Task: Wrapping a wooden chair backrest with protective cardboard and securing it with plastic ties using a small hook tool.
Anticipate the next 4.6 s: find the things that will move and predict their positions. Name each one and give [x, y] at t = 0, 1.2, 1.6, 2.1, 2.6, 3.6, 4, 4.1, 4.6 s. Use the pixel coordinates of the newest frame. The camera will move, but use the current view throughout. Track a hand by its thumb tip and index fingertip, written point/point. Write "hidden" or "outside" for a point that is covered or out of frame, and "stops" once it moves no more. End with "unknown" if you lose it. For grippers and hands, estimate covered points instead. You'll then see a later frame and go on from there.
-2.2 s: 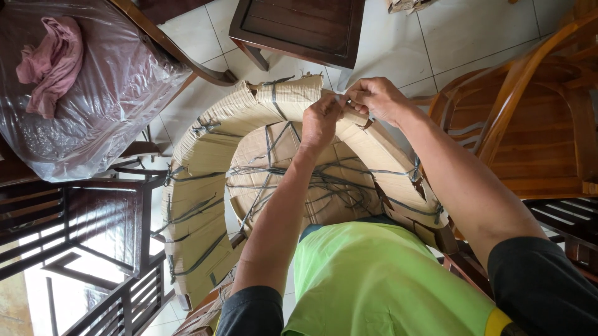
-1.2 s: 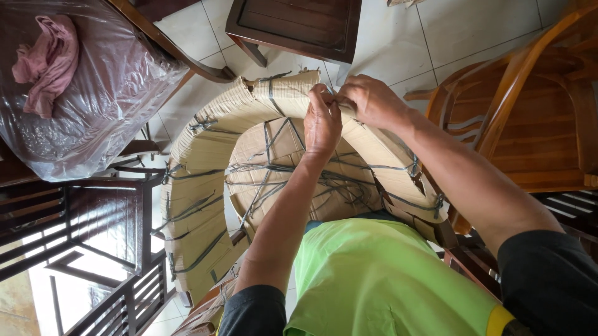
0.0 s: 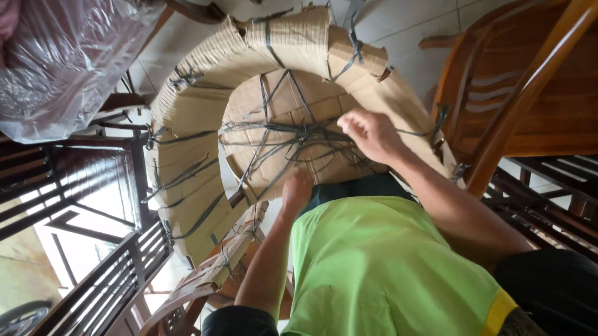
dark grey plastic tie: hidden [315, 157] [343, 157] [331, 128] [300, 150] [317, 141] [424, 176] [434, 166] [434, 203]
left hand: [313, 176]/[308, 174] [311, 153]/[314, 148] [324, 164]/[326, 160] [297, 141]/[301, 152] [246, 110]/[259, 118] [356, 157]/[360, 160] [388, 176]/[385, 182] [370, 165]/[369, 180] [360, 122]/[352, 112]
right hand: [346, 120]/[345, 118] [327, 164]/[320, 151] [369, 153]/[367, 147] [536, 112]/[530, 99] [334, 170]/[328, 182] [365, 181]/[361, 172] [489, 118]/[481, 114] [506, 60]/[503, 59] [388, 95]/[388, 95]

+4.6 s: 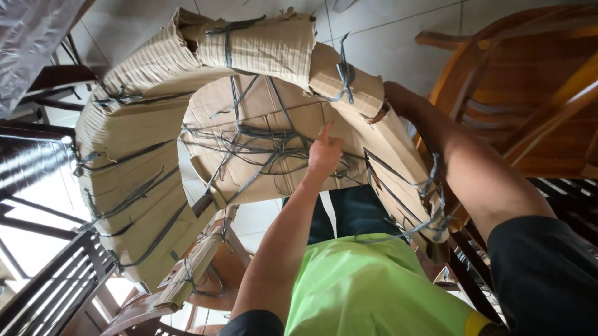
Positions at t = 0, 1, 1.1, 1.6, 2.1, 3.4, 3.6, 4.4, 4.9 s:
dark grey plastic tie: [411, 229] [424, 139] [416, 149] [398, 148] [402, 138] [390, 145] [388, 147] [382, 145] [405, 130]
left hand: [342, 140]/[335, 125] [370, 158]/[376, 160] [379, 154]/[383, 149] [396, 154]/[404, 144] [396, 135]/[397, 127] [394, 155]/[385, 153] [386, 153]/[384, 152] [372, 142]/[367, 142] [389, 150]/[386, 150]
right hand: [376, 105]/[376, 105] [427, 144]/[421, 128] [413, 147]/[407, 136] [404, 161]/[402, 145] [413, 142]/[416, 141] [399, 148]/[397, 151] [393, 155]/[392, 156] [387, 165]/[396, 174] [443, 107]/[448, 119]

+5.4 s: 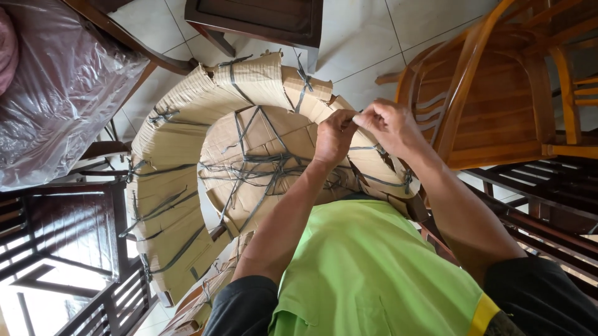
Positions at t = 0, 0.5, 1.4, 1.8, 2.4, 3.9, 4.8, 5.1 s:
dark grey plastic tie: [355, 117] [349, 109] [352, 105] [352, 111] [351, 118] [357, 118] stops
left hand: [358, 121]/[357, 116] [356, 115]/[356, 120] [356, 124]/[342, 96] [355, 125]/[342, 98] [340, 114]/[340, 107] [356, 127]/[353, 123] [353, 127]/[352, 126] [350, 132]/[351, 130]
right hand: [363, 115]/[365, 120] [360, 108]/[357, 107] [354, 110]/[355, 105] [356, 111]/[352, 111] [360, 121]/[361, 126] [359, 116]/[360, 120] [364, 109]/[366, 116] [361, 105]/[367, 110]

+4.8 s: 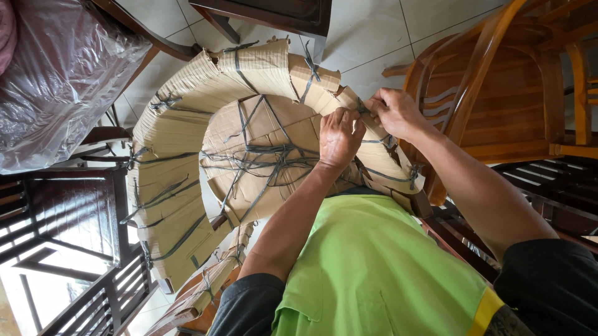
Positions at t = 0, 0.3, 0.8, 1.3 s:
left hand: [358, 119]/[357, 119] [355, 125]/[355, 123] [298, 227]/[295, 229] [310, 252]/[311, 247]
right hand: [371, 101]/[372, 109] [367, 97]/[373, 102] [381, 99]/[379, 94] [378, 123]/[378, 107]

